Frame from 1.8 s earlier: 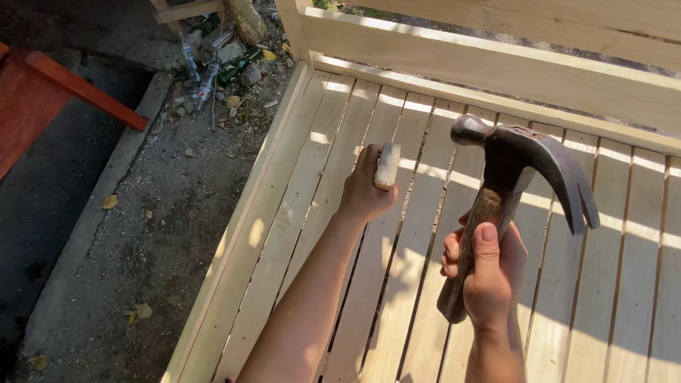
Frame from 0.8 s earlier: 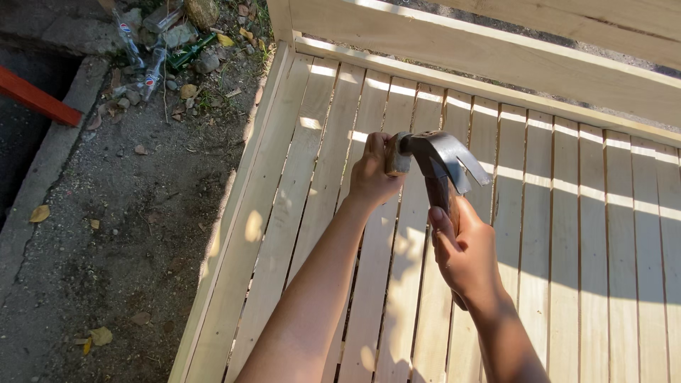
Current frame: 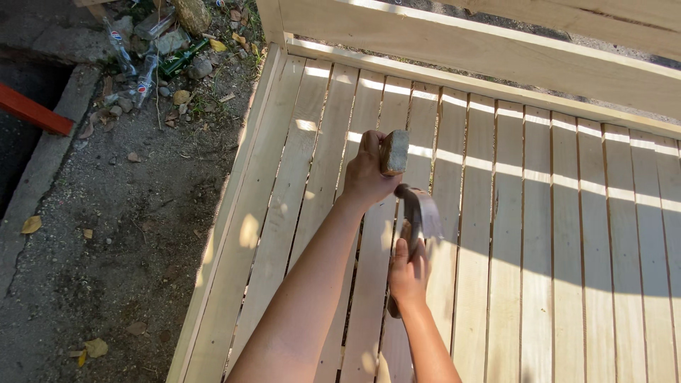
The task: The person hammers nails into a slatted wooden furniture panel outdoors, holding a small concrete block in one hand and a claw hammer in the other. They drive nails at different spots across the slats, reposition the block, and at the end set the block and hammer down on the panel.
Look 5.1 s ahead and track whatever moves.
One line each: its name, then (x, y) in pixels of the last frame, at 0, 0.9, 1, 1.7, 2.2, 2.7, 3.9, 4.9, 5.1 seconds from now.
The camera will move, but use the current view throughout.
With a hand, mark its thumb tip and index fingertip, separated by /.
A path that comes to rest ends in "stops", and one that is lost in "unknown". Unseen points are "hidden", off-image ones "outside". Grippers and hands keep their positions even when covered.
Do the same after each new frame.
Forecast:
claw hammer: (411, 236) (401, 226) (401, 233) (415, 235) (440, 192) (445, 203) (407, 193) (391, 215) (387, 221)
wedge-shaped wooden block: (394, 153) (400, 142) (402, 145) (323, 155) (337, 159) (359, 146) (361, 145) (349, 187) (350, 204)
left hand: (401, 167)/(383, 140) (404, 166)/(387, 134) (405, 165)/(390, 134) (340, 159)/(335, 132) (345, 167)/(342, 143) (364, 157)/(353, 133) (367, 162)/(353, 131) (356, 187)/(352, 162) (359, 206)/(355, 182)
right hand: (399, 231)/(398, 239) (393, 228)/(398, 239) (392, 227)/(397, 237) (416, 230)/(404, 245) (446, 209)/(425, 215) (417, 219)/(407, 205) (407, 196)/(398, 211) (390, 207)/(387, 227) (385, 215)/(383, 234)

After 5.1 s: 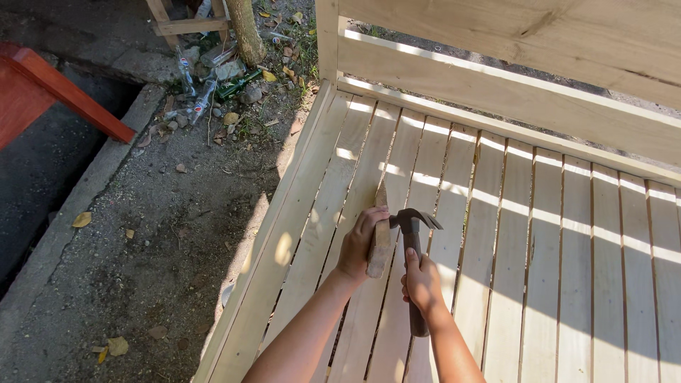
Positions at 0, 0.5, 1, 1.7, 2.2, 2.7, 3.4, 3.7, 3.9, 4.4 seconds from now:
claw hammer: (413, 255) (408, 266) (407, 261) (409, 255) (436, 209) (446, 206) (439, 206) (437, 214) (441, 227) (404, 245)
wedge-shaped wooden block: (380, 234) (378, 232) (380, 140) (318, 178) (355, 157) (370, 157) (373, 163) (373, 163) (374, 163) (379, 157)
left hand: (388, 237)/(387, 213) (384, 231)/(382, 208) (391, 142)/(386, 131) (332, 184)/(322, 161) (363, 166)/(360, 144) (371, 169)/(365, 144) (379, 171)/(368, 147) (378, 172)/(368, 147) (377, 173)/(367, 148) (385, 169)/(371, 143)
right hand: (411, 249)/(408, 268) (405, 261)/(400, 277) (407, 258)/(401, 274) (409, 251)/(405, 268) (433, 225)/(423, 228) (424, 214)/(423, 204) (420, 218)/(420, 215) (436, 221)/(427, 235) (433, 242)/(421, 248) (401, 244)/(396, 248)

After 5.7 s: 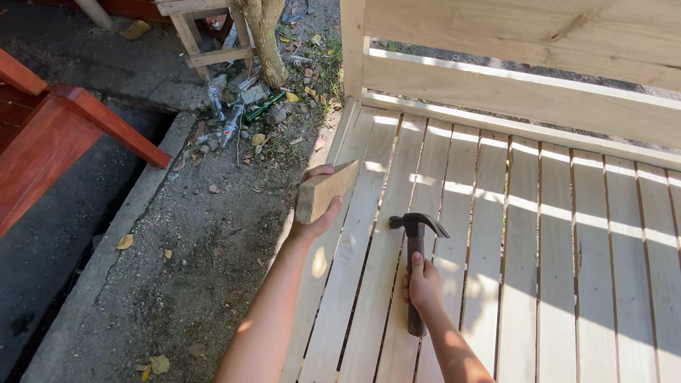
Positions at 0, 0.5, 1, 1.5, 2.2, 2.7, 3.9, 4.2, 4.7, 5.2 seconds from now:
claw hammer: (415, 256) (416, 257) (385, 194) (384, 189) (386, 185) (422, 208) (377, 245) (402, 281) (421, 300) (471, 241)
wedge-shaped wooden block: (325, 191) (334, 194) (355, 179) (353, 175) (354, 172) (354, 171) (351, 160) (345, 219) (409, 239) (343, 200)
left hand: (341, 197)/(332, 172) (347, 200)/(344, 174) (364, 182)/(357, 153) (369, 183)/(360, 159) (372, 185)/(365, 161) (372, 186)/(364, 161) (372, 174)/(358, 144) (360, 213)/(356, 189) (418, 238)/(421, 221) (335, 186)/(325, 180)
right hand: (417, 253)/(412, 271) (420, 252)/(412, 271) (405, 206)/(413, 223) (413, 199)/(422, 220) (435, 225)/(429, 217) (448, 231)/(439, 238) (379, 245)/(392, 258) (399, 277)/(404, 295) (419, 281)/(411, 303) (462, 260)/(481, 246)

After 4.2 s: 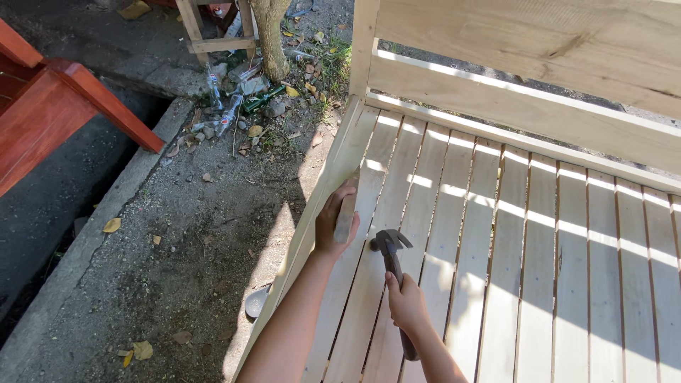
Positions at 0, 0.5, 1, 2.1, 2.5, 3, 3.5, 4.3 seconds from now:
claw hammer: (395, 277) (412, 295) (462, 242) (463, 222) stops
wedge-shaped wooden block: (346, 213) (410, 234) (342, 196) (392, 196) stops
left hand: (356, 210)/(353, 187) (412, 237)/(416, 220) (331, 182)/(322, 176) (363, 218)/(365, 195) (365, 231)/(368, 209) (368, 242)/(371, 220) (361, 252)/(364, 230) (349, 224)/(357, 196)
right hand: (388, 275)/(392, 293) (407, 280)/(399, 301) (450, 261)/(468, 249) (385, 218)/(404, 194) (384, 231)/(404, 207) (388, 244)/(409, 219) (381, 251)/(402, 226) (362, 234)/(382, 209)

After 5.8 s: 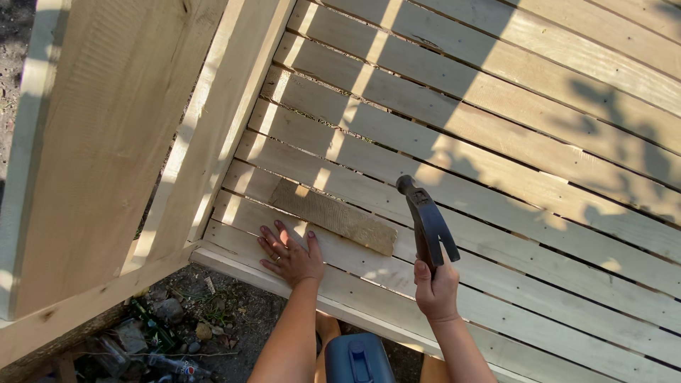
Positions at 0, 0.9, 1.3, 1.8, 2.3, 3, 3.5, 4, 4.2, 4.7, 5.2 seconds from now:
claw hammer: (428, 243) (401, 246) (423, 268) (518, 308) outside outside outside outside outside outside outside
wedge-shaped wooden block: (334, 217) (289, 210) (295, 224) (325, 228) (386, 218) (491, 253) (672, 333) outside outside outside outside
left hand: (310, 232)/(274, 220) (305, 218)/(276, 199) (330, 221)/(293, 204) (371, 182)/(321, 157) (408, 191)/(375, 151) (489, 205)/(454, 172) (634, 265)/(593, 238) outside outside outside outside
right hand: (417, 259)/(419, 265) (395, 244)/(398, 254) (392, 246)/(400, 256) (443, 233)/(441, 244) (502, 274)/(509, 274) (520, 314)/(525, 314) (600, 359)/(597, 359) outside outside outside outside

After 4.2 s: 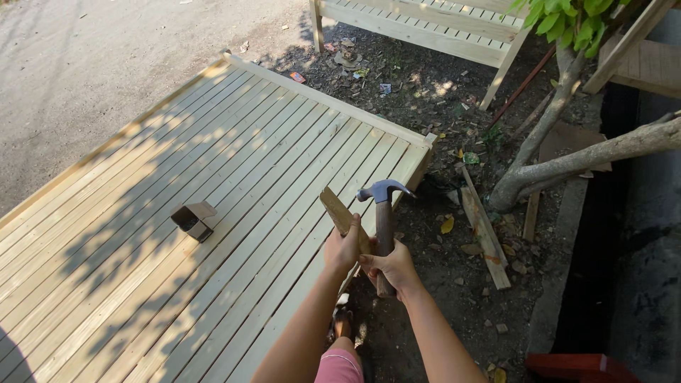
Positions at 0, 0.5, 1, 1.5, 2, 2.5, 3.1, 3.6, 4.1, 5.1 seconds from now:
claw hammer: (384, 227) (433, 196) (459, 151) (434, 115) (413, 89) (373, 84) (349, 101) (327, 95) (287, 97) (254, 116)
wedge-shaped wooden block: (347, 224) (402, 186) (432, 150) (412, 135) (402, 106) (364, 108) (353, 114) (332, 109) (294, 113) (266, 136)
left hand: (357, 217)/(352, 227) (412, 168)/(404, 177) (436, 146)/(438, 151) (410, 119)/(418, 135) (396, 87)/(406, 108) (353, 92)/(364, 113) (335, 104)/(349, 120) (311, 101)/(323, 112) (274, 110)/(286, 115) (256, 143)/(254, 142)
right hand: (359, 257)/(368, 245) (409, 218)/(418, 212) (438, 168)/(444, 168) (427, 122)/(430, 134) (405, 104)/(410, 107) (371, 96)/(375, 101) (357, 110)/(364, 111) (335, 104)/(342, 105) (294, 104)/(302, 104) (258, 115)/(274, 121)

